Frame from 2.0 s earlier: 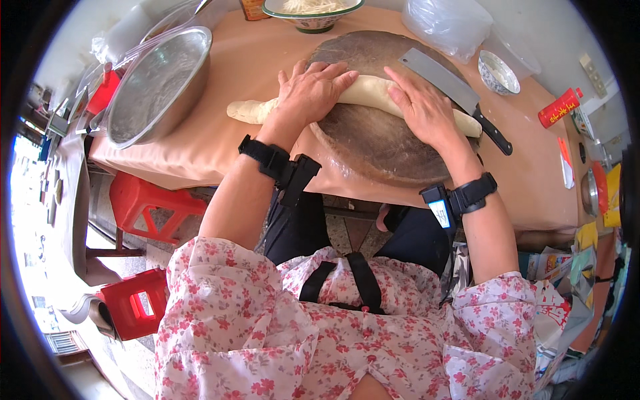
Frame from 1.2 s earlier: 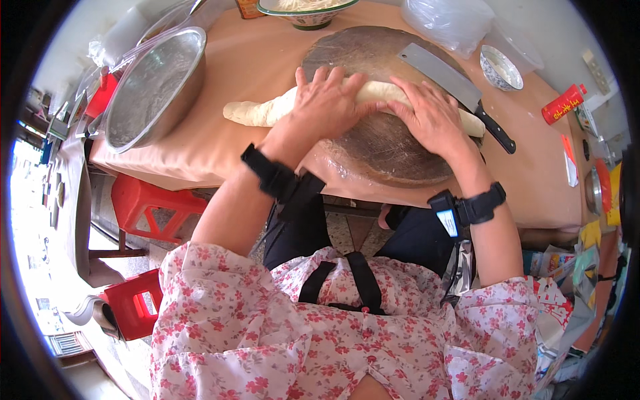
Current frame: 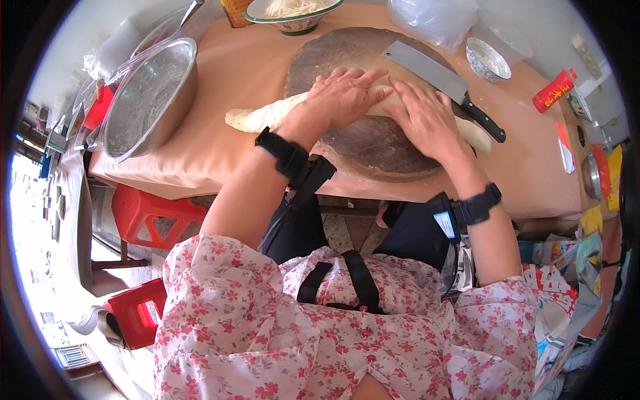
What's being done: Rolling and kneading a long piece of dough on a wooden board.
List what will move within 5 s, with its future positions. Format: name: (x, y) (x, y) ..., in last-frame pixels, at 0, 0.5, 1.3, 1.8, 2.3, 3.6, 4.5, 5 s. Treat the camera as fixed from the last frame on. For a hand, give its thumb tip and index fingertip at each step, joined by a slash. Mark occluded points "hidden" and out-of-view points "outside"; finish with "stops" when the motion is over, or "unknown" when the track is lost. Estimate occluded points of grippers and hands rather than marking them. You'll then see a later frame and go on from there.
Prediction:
long pale dough log: (364, 99) (366, 129) (367, 123) (364, 97) (376, 120) (380, 99) (387, 101) (388, 114)
left hand: (388, 96)/(381, 73) (377, 172)/(388, 121) (350, 162)/(354, 112) (345, 106)/(325, 82) (372, 132)/(359, 105) (345, 92)/(341, 79) (371, 99)/(362, 78) (367, 136)/(366, 91)
right hand: (385, 111)/(395, 79) (386, 183)/(399, 131) (391, 171)/(408, 120) (387, 120)/(404, 91) (420, 146)/(432, 115) (430, 111)/(441, 107) (389, 110)/(398, 87) (393, 140)/(404, 101)

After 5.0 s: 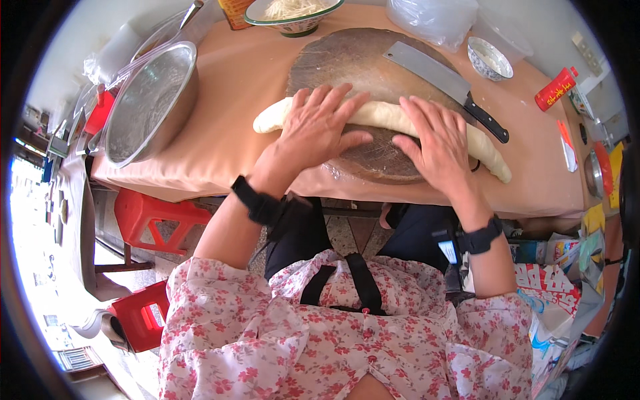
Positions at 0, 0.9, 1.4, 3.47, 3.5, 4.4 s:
long pale dough log: (390, 116) (409, 119) (413, 114) (405, 113) (405, 115) (413, 104)
left hand: (369, 138)/(367, 93) (380, 116)/(367, 89) (378, 120)/(380, 84) (339, 139)/(320, 89) (338, 144)/(319, 91) (362, 101)/(345, 66)
right hand: (395, 142)/(405, 102) (419, 140)/(432, 106) (389, 127)/(399, 94) (355, 126)/(367, 84) (356, 135)/(367, 89) (352, 111)/(373, 70)

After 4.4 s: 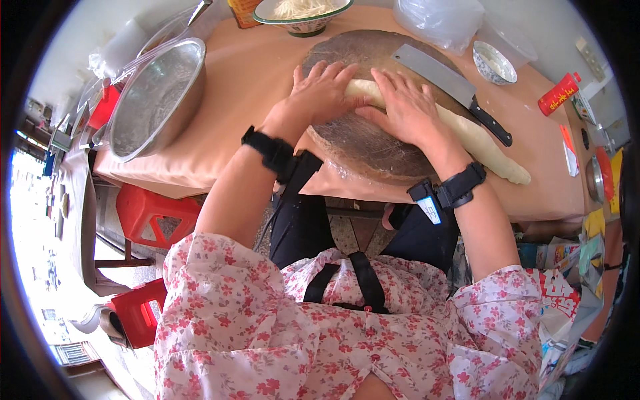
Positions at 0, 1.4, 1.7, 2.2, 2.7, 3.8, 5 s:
long pale dough log: (419, 106) (416, 126) (418, 114) (420, 113) (403, 115) (375, 108) (379, 113)
left hand: (368, 102)/(352, 66) (354, 173)/(355, 119) (388, 139)/(383, 85) (377, 120)/(379, 88) (330, 119)/(343, 93) (383, 137)/(365, 81) (378, 147)/(368, 90)
right hand: (359, 111)/(380, 71) (377, 179)/(384, 123) (412, 143)/(422, 100) (430, 142)/(438, 102) (439, 141)/(445, 109) (379, 123)/(392, 89) (378, 136)/(394, 93)

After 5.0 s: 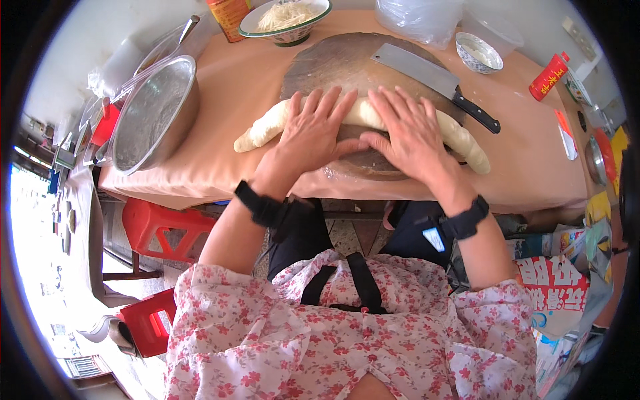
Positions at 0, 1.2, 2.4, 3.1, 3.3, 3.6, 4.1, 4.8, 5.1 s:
long pale dough log: (364, 113) (364, 108) (320, 104) (321, 105) (319, 97) (321, 114) (319, 104) (319, 123) (317, 122)
left hand: (365, 146)/(352, 91) (339, 126)/(344, 92) (350, 108)/(344, 71) (365, 107)/(347, 79) (364, 92)/(348, 74) (360, 137)/(359, 98) (370, 117)/(353, 81) (356, 172)/(359, 122) (360, 173)/(359, 120)
right hand: (364, 135)/(377, 92) (436, 147)/(442, 110) (385, 115)/(389, 84) (386, 119)/(398, 86) (385, 102)/(397, 75) (390, 147)/(399, 104) (388, 119)/(400, 82) (400, 175)/(413, 126) (368, 148)/(377, 99)

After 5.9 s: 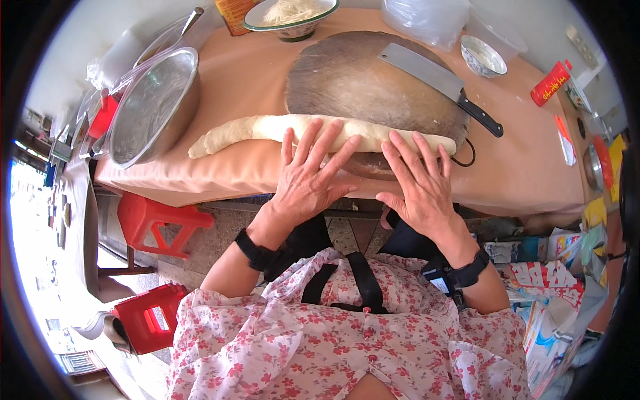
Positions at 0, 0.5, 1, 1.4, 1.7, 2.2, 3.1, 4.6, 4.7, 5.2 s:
long pale dough log: (322, 132) (319, 111) (321, 112) (319, 125) (316, 103) (316, 102) (318, 97) (338, 120) (335, 116) (340, 119)
left hand: (352, 189)/(356, 137) (370, 133)/(355, 91) (363, 139)/(362, 97) (358, 180)/(357, 125) (369, 108)/(349, 76) (337, 114)/(320, 81) (344, 98)/(324, 79) (383, 154)/(381, 105) (385, 127)/(377, 88) (384, 140)/(392, 107)
right hand: (375, 195)/(385, 143) (379, 122)/(389, 89) (402, 149)/(414, 108) (399, 172)/(417, 121) (405, 103)/(416, 83) (338, 115)/(347, 82) (343, 107)/(356, 82) (389, 156)/(397, 112) (389, 130)/(397, 92) (419, 137)/(426, 104)

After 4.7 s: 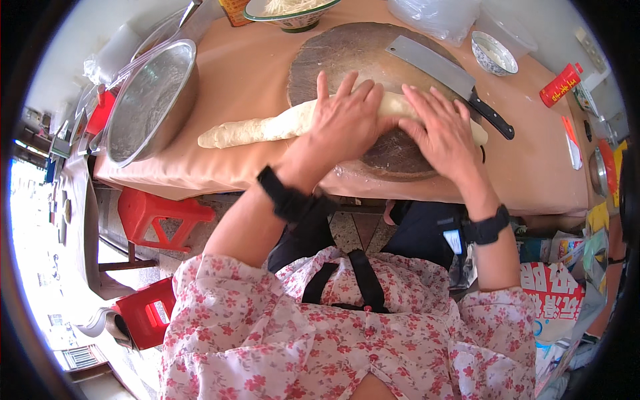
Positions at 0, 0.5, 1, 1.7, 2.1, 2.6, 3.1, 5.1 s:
long pale dough log: (342, 110) (347, 113) (341, 116) (359, 106) (362, 97) (363, 116) (370, 92) (393, 110)
left hand: (394, 124)/(387, 82) (393, 137)/(403, 103) (311, 145)/(310, 108) (345, 116)/(345, 88) (394, 120)/(384, 79) (383, 171)/(383, 111) (392, 105)/(372, 67) (374, 137)/(372, 95)
right hand: (398, 127)/(407, 87) (430, 136)/(437, 101) (383, 150)/(385, 102) (400, 121)/(402, 96) (390, 97)/(400, 74) (387, 156)/(395, 109) (387, 96)/(398, 69) (402, 145)/(412, 97)

